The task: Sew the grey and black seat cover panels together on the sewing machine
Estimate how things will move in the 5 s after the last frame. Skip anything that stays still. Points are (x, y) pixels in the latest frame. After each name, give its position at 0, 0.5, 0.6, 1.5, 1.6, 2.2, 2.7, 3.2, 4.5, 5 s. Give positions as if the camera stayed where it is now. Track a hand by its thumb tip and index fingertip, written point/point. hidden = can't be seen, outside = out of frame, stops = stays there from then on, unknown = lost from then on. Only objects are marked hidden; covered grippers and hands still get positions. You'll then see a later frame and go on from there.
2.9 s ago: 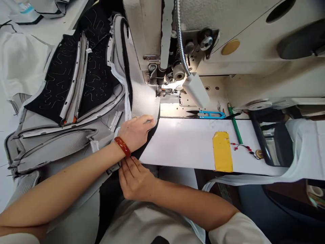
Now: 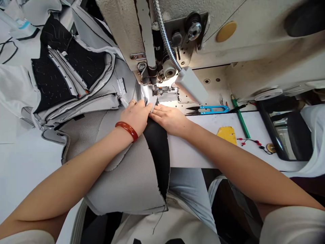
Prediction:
grey and black inside-out seat cover: (94, 108) (95, 108) (94, 106) (83, 98) (77, 98) (75, 97) (80, 95) (82, 96) (83, 91) (83, 81)
left hand: (143, 115)/(150, 110) (147, 109)/(152, 107) (148, 106)/(151, 106) (139, 108)/(143, 110) (142, 110)/(145, 111) (143, 109)/(149, 104) (145, 112)/(152, 101) (147, 111)/(154, 101) (150, 108)/(154, 105) (150, 109)/(157, 101)
right hand: (154, 121)/(147, 120) (149, 135)/(145, 134) (148, 132)/(146, 131) (147, 157)/(135, 146) (134, 158)/(131, 146) (135, 151)/(131, 146) (137, 150)/(131, 143) (138, 151)/(133, 143) (148, 134)/(147, 137) (150, 130)/(146, 129)

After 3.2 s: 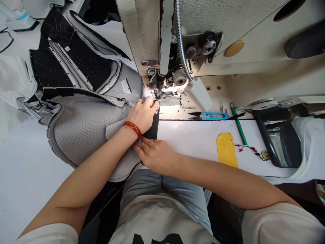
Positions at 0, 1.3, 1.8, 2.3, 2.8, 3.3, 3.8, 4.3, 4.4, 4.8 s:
grey and black inside-out seat cover: (86, 95) (88, 90) (89, 79) (88, 75) (90, 72) (88, 61) (54, 46) (60, 61) (53, 60) (45, 82)
left hand: (150, 113)/(157, 104) (153, 110)/(157, 107) (153, 112)/(160, 104) (151, 123)/(157, 122) (151, 119)/(156, 119) (153, 106)/(159, 110) (132, 123)/(139, 124) (137, 128)/(147, 125) (139, 128)/(148, 125) (118, 147)/(130, 145)
right hand: (140, 152)/(135, 145) (151, 136)/(149, 139) (152, 133)/(148, 131) (142, 163)/(137, 153) (147, 145)/(144, 146) (151, 126)/(147, 132) (131, 105)/(117, 94) (109, 63)/(124, 73) (98, 68)/(111, 73) (123, 159)/(131, 160)

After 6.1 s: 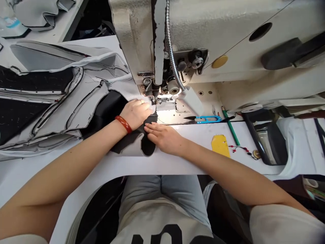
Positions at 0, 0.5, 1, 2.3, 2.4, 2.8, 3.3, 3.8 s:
grey and black inside-out seat cover: (66, 102) (69, 99) (61, 100) (54, 100) (52, 100) (56, 103) (63, 105) (69, 100)
left hand: (147, 110)/(148, 114) (153, 107)/(152, 110) (153, 113)/(155, 108) (150, 107)/(149, 104) (148, 110)/(148, 106) (148, 119)/(150, 116) (146, 104)/(151, 108) (149, 103)/(149, 110)
right hand: (151, 136)/(148, 135) (151, 126)/(151, 130) (154, 113)/(152, 114) (154, 108)/(151, 105) (155, 106)/(152, 106) (158, 122)/(154, 120) (161, 125)/(154, 120) (160, 120)/(155, 118)

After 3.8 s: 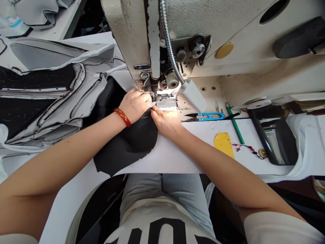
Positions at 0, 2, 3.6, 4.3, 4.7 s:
grey and black inside-out seat cover: (66, 98) (25, 134) (63, 124) (40, 129) (48, 122)
left hand: (149, 101)/(148, 108) (96, 136)/(98, 124) (151, 109)/(151, 109) (126, 104)/(126, 106) (148, 129)/(150, 125)

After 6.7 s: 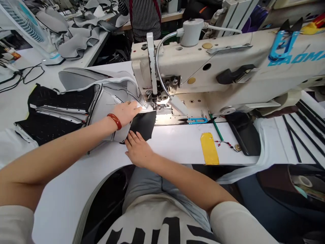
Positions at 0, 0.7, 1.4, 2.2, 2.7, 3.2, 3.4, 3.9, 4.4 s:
grey and black inside-out seat cover: (86, 112) (95, 119) (101, 114) (100, 112) (99, 111) (99, 117) (100, 117) (99, 117) (97, 114)
left hand: (132, 112)/(139, 112) (145, 128)/(149, 127) (151, 117)/(152, 118) (145, 119)/(146, 112) (138, 117)/(142, 116) (146, 124)/(149, 123) (148, 124)/(151, 125) (150, 117)/(154, 117) (150, 117)/(154, 118)
right hand: (124, 153)/(125, 140) (127, 162)/(129, 154) (135, 142)/(135, 143) (138, 142)/(136, 139) (139, 138)/(139, 129) (138, 141)/(135, 138) unknown

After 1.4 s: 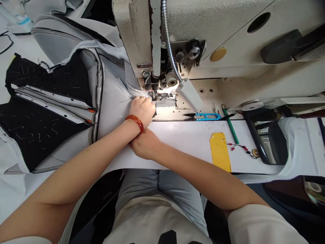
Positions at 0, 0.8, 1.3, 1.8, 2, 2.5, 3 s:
grey and black inside-out seat cover: (79, 102) (73, 99) (73, 97) (75, 106) (76, 106) (75, 106) (72, 102)
left hand: (149, 108)/(150, 109) (140, 111)/(142, 101) (132, 108)/(138, 106) (142, 117)/(146, 116) (144, 117)/(148, 118) (148, 109)/(152, 109) (147, 108)/(152, 109)
right hand: (128, 140)/(128, 139) (132, 139)/(129, 136) (133, 135)/(133, 123) (132, 138)/(128, 134) unknown

